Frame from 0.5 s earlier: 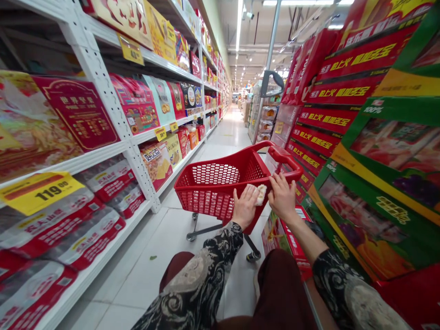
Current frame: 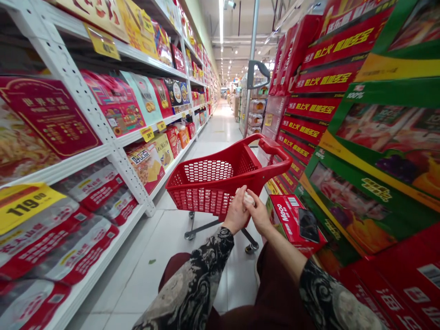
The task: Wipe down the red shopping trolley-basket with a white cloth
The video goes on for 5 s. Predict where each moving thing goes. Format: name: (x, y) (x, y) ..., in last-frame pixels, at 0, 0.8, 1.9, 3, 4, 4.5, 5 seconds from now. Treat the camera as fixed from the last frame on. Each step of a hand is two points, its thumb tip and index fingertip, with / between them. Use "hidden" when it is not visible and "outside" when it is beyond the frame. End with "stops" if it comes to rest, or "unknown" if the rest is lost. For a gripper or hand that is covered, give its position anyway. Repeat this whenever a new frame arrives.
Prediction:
red shopping trolley-basket: (221, 182) (221, 182) (218, 179) (229, 183) stops
white cloth: (248, 199) (236, 199) (250, 167) (241, 185) (220, 205) (211, 208) (189, 201)
left hand: (248, 206)/(246, 188) (241, 200)/(242, 200) (207, 190)/(208, 177) (209, 205)/(209, 186) (194, 208)/(196, 189) (180, 206)/(185, 189) (178, 201)/(181, 184)
right hand: (244, 202)/(246, 191) (238, 216)/(237, 201) (247, 179)/(242, 169) (242, 195)/(236, 189) (220, 212)/(213, 208) (211, 216)/(206, 213) (186, 212)/(180, 210)

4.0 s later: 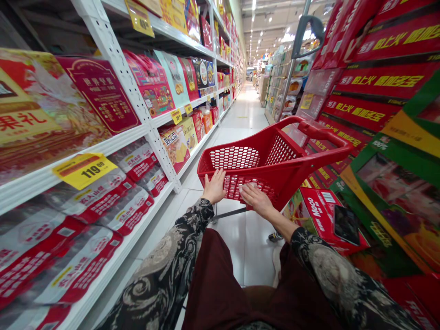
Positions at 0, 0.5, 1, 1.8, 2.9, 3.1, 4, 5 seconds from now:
white cloth: (247, 189) (236, 190) (216, 181) (235, 194) (259, 180) (259, 190) (309, 155) (282, 164)
left hand: (222, 189)/(224, 170) (208, 184)/(214, 169) (207, 180)/(209, 164) (213, 186)/(215, 173) (235, 188)/(238, 172) (235, 188)/(239, 172) (256, 189)/(263, 171) (249, 186)/(252, 167)
right hand: (247, 195)/(240, 191) (237, 198)/(231, 195) (214, 191)/(208, 188) (236, 202)/(231, 199) (260, 189)/(253, 184) (261, 200)/(255, 195) (309, 168)/(304, 157) (281, 176)/(273, 168)

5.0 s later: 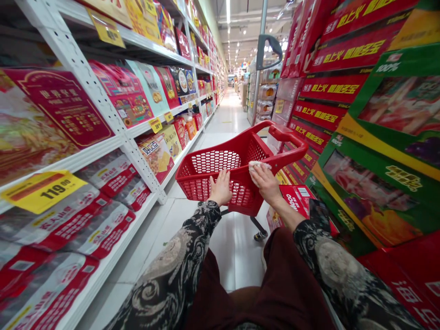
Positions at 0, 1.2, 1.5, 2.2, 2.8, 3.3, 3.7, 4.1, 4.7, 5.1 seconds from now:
white cloth: (256, 166) (225, 170) (222, 193) (215, 198) (210, 196) (254, 158) (259, 157) (249, 161) (256, 163) (253, 164)
left hand: (228, 190)/(230, 172) (208, 194)/(210, 176) (206, 196)/(211, 178) (197, 196)/(201, 179) (194, 198)/(194, 182) (215, 189)/(218, 173) (223, 190)/(225, 174) (235, 182)/(237, 166) (251, 168)/(255, 161) (252, 177)/(253, 162)
right hand: (257, 178)/(249, 171) (226, 183)/(221, 176) (224, 203)/(218, 200) (216, 206)/(211, 203) (211, 205)/(206, 202) (254, 165)/(249, 160) (256, 169)/(252, 159) (249, 167)/(248, 159) (258, 166)/(258, 154) (257, 169)/(254, 159)

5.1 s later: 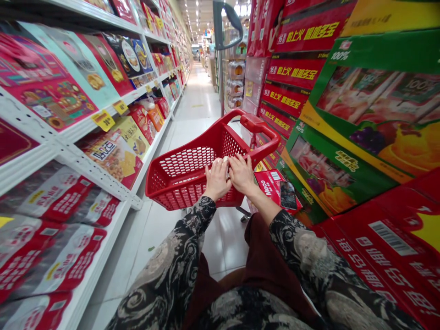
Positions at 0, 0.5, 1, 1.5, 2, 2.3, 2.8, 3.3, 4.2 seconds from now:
white cloth: (226, 162) (210, 169) (220, 167) (223, 165) (215, 169) (202, 172) (214, 168) (189, 175) (187, 178)
left hand: (227, 176)/(227, 161) (208, 176)/(212, 167) (215, 175)/(219, 166) (224, 172)/(224, 163) (216, 176)/(215, 166) (203, 180)/(204, 172) (213, 175)/(215, 168) (188, 179)/(189, 174) (187, 186)/(190, 177)

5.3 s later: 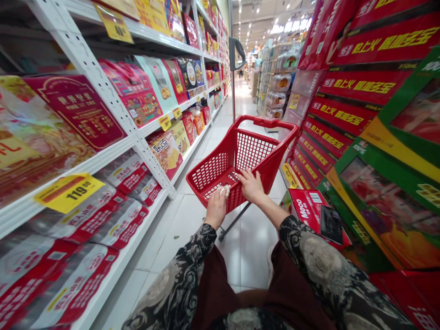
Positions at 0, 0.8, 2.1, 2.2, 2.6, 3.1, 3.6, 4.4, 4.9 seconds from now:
red shopping trolley-basket: (237, 171) (241, 166) (245, 170) (245, 171) (246, 171) (244, 174) (243, 172) stops
white cloth: (225, 191) (238, 194) (226, 188) (229, 190) (241, 193) (263, 191) (232, 194) (257, 209) (230, 198)
left hand: (223, 198)/(228, 189) (235, 201)/(240, 195) (226, 196)/(229, 189) (229, 198)/(234, 191) (240, 198)/(242, 190) (249, 196)/(249, 187) (221, 205)/(221, 192) (224, 206)/(226, 190) (214, 210)/(221, 191)
right hand: (244, 184)/(238, 175) (255, 190)/(248, 182) (276, 196)/(270, 183) (275, 198)/(270, 184) (270, 204)/(266, 191) (266, 199)/(268, 184) (229, 206)/(222, 196) (262, 222)/(250, 213) (232, 211)/(223, 206)

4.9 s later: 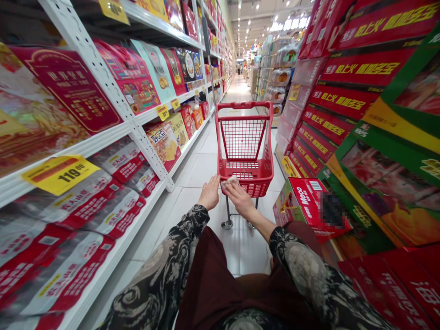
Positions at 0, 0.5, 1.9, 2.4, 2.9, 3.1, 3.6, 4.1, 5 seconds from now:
white cloth: (230, 182) (239, 181) (255, 193) (259, 182) (264, 174) (248, 176) (256, 174) (271, 171) (248, 177)
left hand: (213, 194)/(220, 176) (219, 190)/(225, 174) (239, 199)/(247, 186) (232, 197)/(237, 180) (227, 195)/(230, 178) (230, 195)/(233, 178) (224, 193)/(223, 177) (229, 195)/(228, 178) (235, 193)/(237, 177)
right hand: (231, 195)/(223, 190) (245, 194)/(235, 187) (262, 204)/(253, 197) (263, 195)/(256, 184) (272, 188)/(267, 175) (250, 187)/(241, 177) (255, 185)/(248, 175) (275, 182)/(269, 171) (249, 190)/(242, 180)

